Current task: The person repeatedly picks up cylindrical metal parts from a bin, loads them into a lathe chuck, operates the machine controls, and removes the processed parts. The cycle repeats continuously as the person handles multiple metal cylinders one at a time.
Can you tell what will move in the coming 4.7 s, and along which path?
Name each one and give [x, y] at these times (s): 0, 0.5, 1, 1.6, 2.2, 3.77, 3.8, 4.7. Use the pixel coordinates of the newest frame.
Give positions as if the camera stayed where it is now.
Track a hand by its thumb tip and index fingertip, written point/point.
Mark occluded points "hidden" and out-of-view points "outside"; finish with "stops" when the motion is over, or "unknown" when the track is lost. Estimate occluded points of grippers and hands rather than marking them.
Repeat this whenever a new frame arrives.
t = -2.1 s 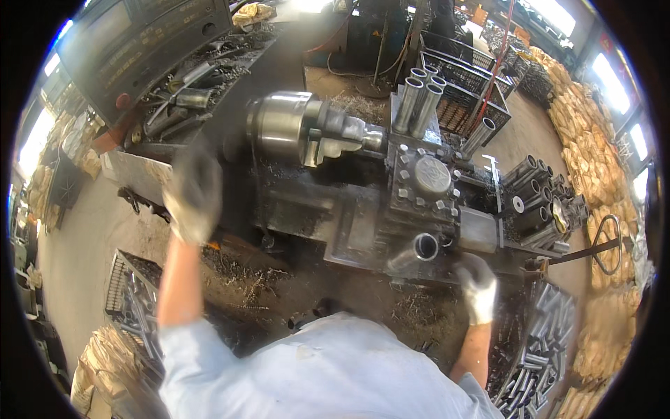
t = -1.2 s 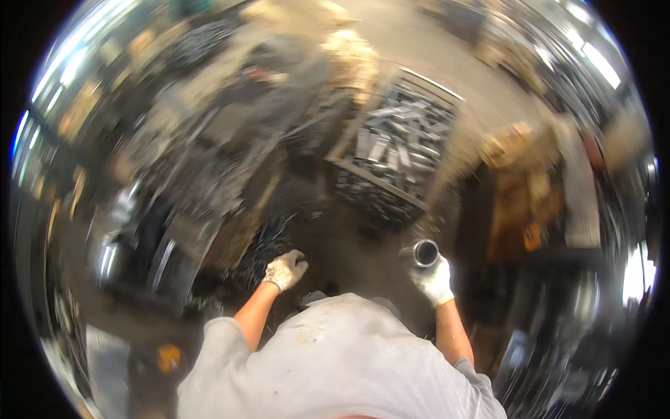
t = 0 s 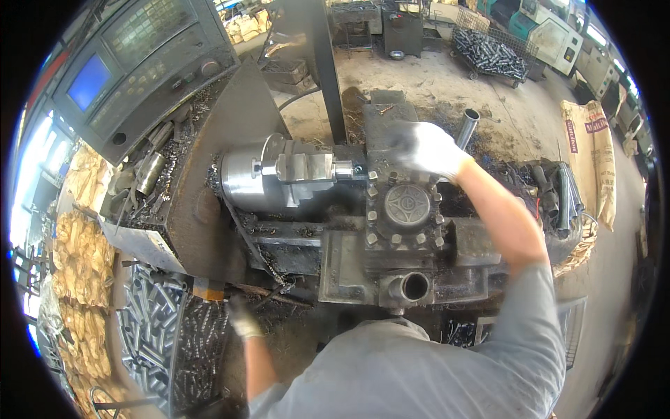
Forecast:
flared steel tube: [406, 290] [406, 290] [406, 290] [406, 290] [406, 290] [274, 288] [270, 286] [339, 172]
flared steel tube: [339, 169] [339, 169] [339, 169] [353, 169] [321, 265] hidden hidden hidden
left hand: [250, 293]/[244, 293] [260, 172]/[261, 137] [265, 157]/[258, 131] [272, 156]/[261, 129] [332, 265]/[341, 253] [274, 253]/[297, 257] [270, 251]/[294, 253] [217, 312]/[227, 310]
right hand: [390, 157]/[388, 140] [419, 136]/[423, 135] [395, 124]/[405, 118] [372, 186]/[377, 175] [336, 305]/[355, 263] [342, 273]/[351, 261] [334, 266]/[343, 258] [362, 188]/[360, 166]

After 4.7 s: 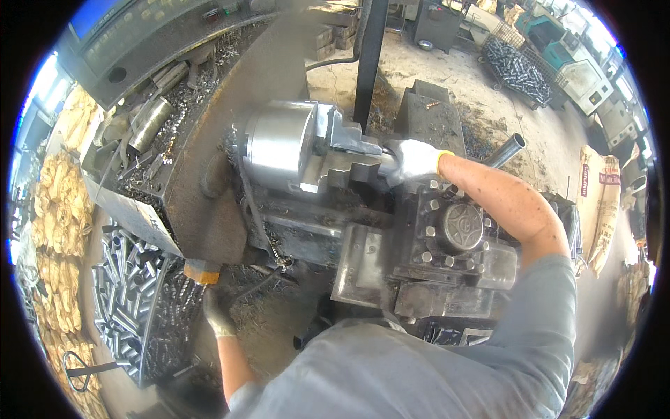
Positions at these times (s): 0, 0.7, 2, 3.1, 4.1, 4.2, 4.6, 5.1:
flared steel tube: hidden hidden hidden hidden [152, 385] [165, 398] outside outside
flared steel tube: hidden hidden hidden hidden hidden hidden [128, 319] outside
left hand: [206, 288]/[217, 286] [192, 281]/[195, 279] outside outside [153, 380]/[155, 377] [167, 391]/[171, 390] outside outside
right hand: [395, 182]/[393, 157] [449, 145]/[453, 120] [266, 380]/[257, 376] [159, 365]/[154, 352] [146, 362]/[152, 360] [145, 353]/[147, 346] [142, 348]/[148, 345] outside

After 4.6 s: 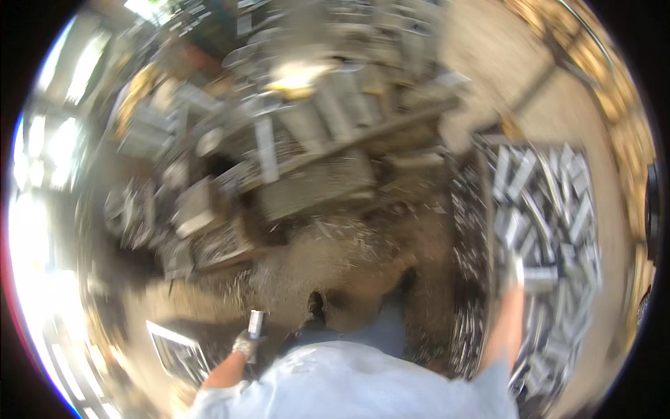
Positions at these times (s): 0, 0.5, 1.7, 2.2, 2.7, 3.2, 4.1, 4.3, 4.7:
flared steel tube: hidden [121, 204] [142, 192] [152, 186] [152, 186] [86, 174] [162, 280] [154, 261] [152, 265]
flared steel tube: [254, 327] [182, 315] [140, 249] [140, 249] [140, 249] [140, 249] [140, 249] [140, 249] [134, 252]
flared steel tube: [536, 277] [225, 228] [161, 122] stops
steel half sleeve: hidden hidden hidden hidden hidden [108, 154] [165, 263] stops
steel half sleeve: hidden hidden hidden hidden hidden [99, 175] [174, 281] [159, 270] [146, 255]
left hand: [267, 339]/[253, 333] [191, 309]/[188, 310] [121, 215]/[105, 210] [122, 216]/[106, 212] [124, 218]/[108, 210] [121, 217]/[103, 212] [160, 269]/[173, 264] [159, 265]/[157, 248] [131, 246]/[141, 234]
right hand: [503, 244]/[497, 246] [211, 248]/[244, 217] [154, 207]/[159, 194] [145, 183]/[151, 169] [159, 190]/[168, 178] [102, 188]/[96, 158] [176, 296]/[179, 282] [172, 269]/[170, 256] [174, 286]/[171, 273]

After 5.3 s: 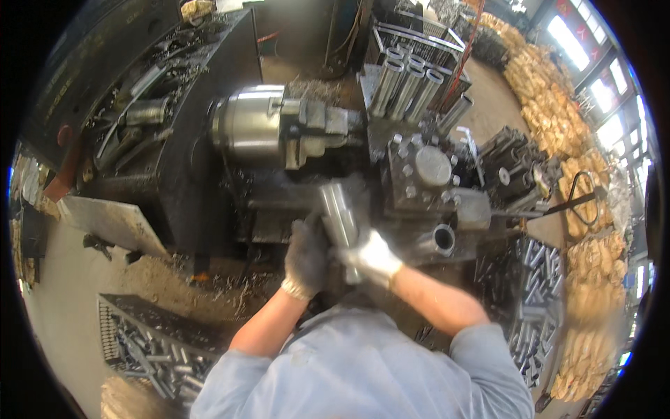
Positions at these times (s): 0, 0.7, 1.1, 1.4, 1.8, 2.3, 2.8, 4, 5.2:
flared steel tube: [431, 242] [431, 242] [431, 242] [431, 242] [431, 242] [431, 242] [405, 260] outside outside
flared steel tube: [341, 230] [354, 131] [355, 132] [353, 128] [351, 129] [351, 129] [351, 129] hidden hidden
steel half sleeve: [343, 228] [332, 130] [331, 131] hidden hidden hidden hidden hidden hidden
left hand: [289, 222]/[325, 208] [241, 277]/[244, 276] [180, 290]/[195, 291] [183, 285]/[193, 289] [128, 209]/[112, 200] [156, 165]/[136, 147] [318, 364]/[308, 360] outside unknown
right hand: [329, 257]/[342, 231] [372, 148]/[365, 129] [364, 151]/[371, 138] [372, 135]/[366, 107] [485, 190]/[486, 176] [461, 257]/[461, 241] [391, 266]/[393, 255] outside outside

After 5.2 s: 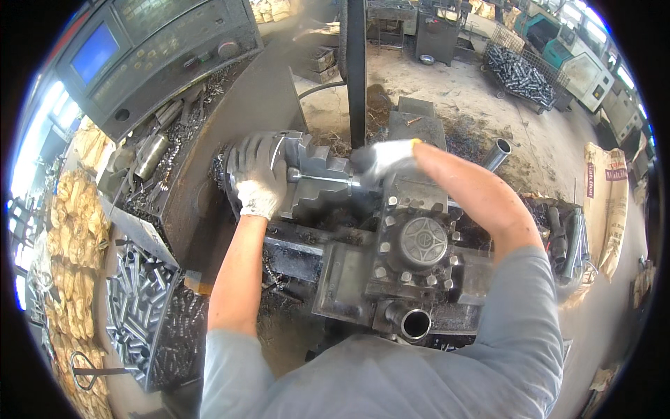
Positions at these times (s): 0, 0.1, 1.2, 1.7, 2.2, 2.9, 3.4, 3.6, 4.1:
flared steel tube: [345, 182] [348, 182] [327, 302] [400, 381] hidden hidden hidden hidden hidden
flared steel tube: [408, 321] [408, 321] [408, 321] [408, 321] [408, 321] [284, 294] [313, 262] [350, 171] [350, 179]
steel half sleeve: hidden hidden [315, 321] [363, 339] [363, 339] [340, 294] [309, 287] [357, 181] hidden
steel half sleeve: hidden hidden hidden [310, 307] [320, 315] [283, 290] [314, 280] [367, 190] hidden
left hand: [278, 161]/[268, 138] [278, 162]/[267, 138] [347, 291]/[352, 280] [310, 281]/[324, 289] [322, 287]/[342, 296] [282, 259]/[303, 268] [337, 234]/[356, 222] [339, 238]/[341, 222] [215, 300]/[225, 299]
right hand: [366, 189]/[361, 173] [370, 199]/[368, 183] [340, 317]/[340, 313] [398, 399]/[403, 391] [470, 354]/[483, 342] [346, 295]/[357, 286] [313, 310]/[334, 254] [386, 211]/[386, 151] [374, 204]/[374, 179]

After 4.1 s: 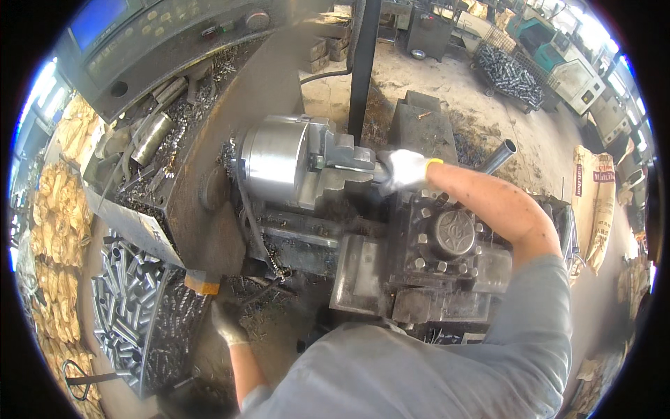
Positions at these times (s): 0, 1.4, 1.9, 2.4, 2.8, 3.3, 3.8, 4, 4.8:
left hand: [215, 299]/[226, 297] [239, 67]/[213, 33] [297, 399]/[295, 397] outside outside outside outside outside unknown
right hand: [390, 196]/[388, 171] [383, 318]/[379, 304] [308, 345]/[299, 334] outside outside outside unknown

